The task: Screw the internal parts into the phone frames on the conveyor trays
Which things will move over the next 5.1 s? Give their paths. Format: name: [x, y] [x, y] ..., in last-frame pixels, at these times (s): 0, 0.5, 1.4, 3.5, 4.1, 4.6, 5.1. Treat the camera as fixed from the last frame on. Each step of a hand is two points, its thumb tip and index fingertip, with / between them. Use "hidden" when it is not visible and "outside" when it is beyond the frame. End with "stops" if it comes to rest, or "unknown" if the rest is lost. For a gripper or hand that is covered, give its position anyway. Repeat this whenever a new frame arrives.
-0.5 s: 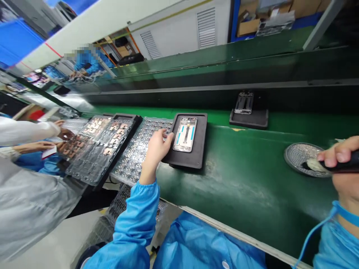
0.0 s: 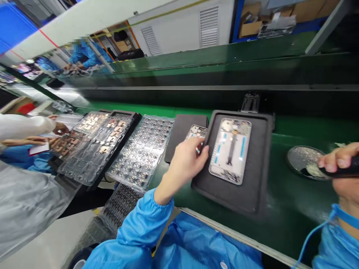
electric screwdriver: hidden [356, 165] [286, 179] hidden outside outside outside
black foam tray: [234, 159] [252, 172] [253, 165] stops
silver phone frame: [231, 150] [256, 170] [258, 164] stops
left hand: [204, 147]/[205, 146] [233, 166]/[228, 151] [252, 185]/[263, 171] [186, 236]/[182, 244] [257, 204]/[262, 188] [253, 190]/[259, 189] [255, 185]/[259, 185]

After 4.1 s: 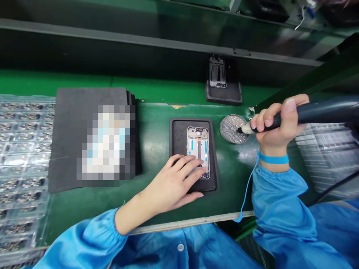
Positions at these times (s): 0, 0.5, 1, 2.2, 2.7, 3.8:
electric screwdriver: [303, 115] [299, 101] [291, 93] [284, 98] [276, 104] [272, 145]
left hand: [202, 195]/[205, 175] [198, 177]/[203, 173] [199, 174]/[203, 171] [196, 174]/[201, 170] [196, 173]/[201, 169] [196, 171]/[201, 166]
right hand: [285, 99]/[286, 110] [277, 88]/[276, 101] [265, 85]/[259, 99] [260, 91]/[254, 100] [250, 99]/[247, 105] [250, 150]/[245, 147]

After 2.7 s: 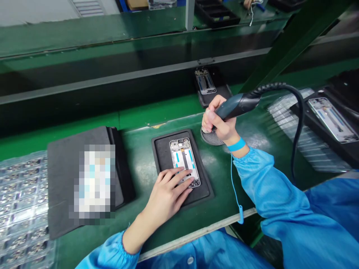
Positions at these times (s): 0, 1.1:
electric screwdriver: [231, 108] [219, 155]
right hand: [204, 112]/[212, 113] [199, 165]/[208, 158]

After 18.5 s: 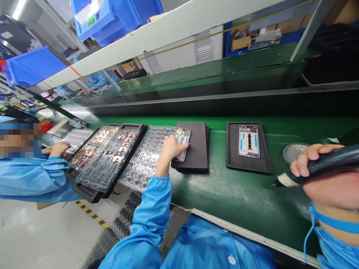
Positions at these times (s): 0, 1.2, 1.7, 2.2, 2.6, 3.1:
electric screwdriver: [323, 165] outside outside outside outside outside
black foam tray: [247, 147] [247, 147] [264, 200] [258, 230] stops
flat black foam pad: [191, 145] [250, 135] [262, 175] [260, 193] stops
silver phone frame: [181, 144] [242, 134] [248, 170] [246, 184] stops
left hand: [187, 145]/[178, 140] [248, 120]/[240, 108] [248, 147]/[243, 138] [247, 162]/[251, 155] stops
right hand: outside/[330, 154] outside outside [342, 110]/[357, 121] [327, 109]/[339, 119] [329, 110]/[343, 120]

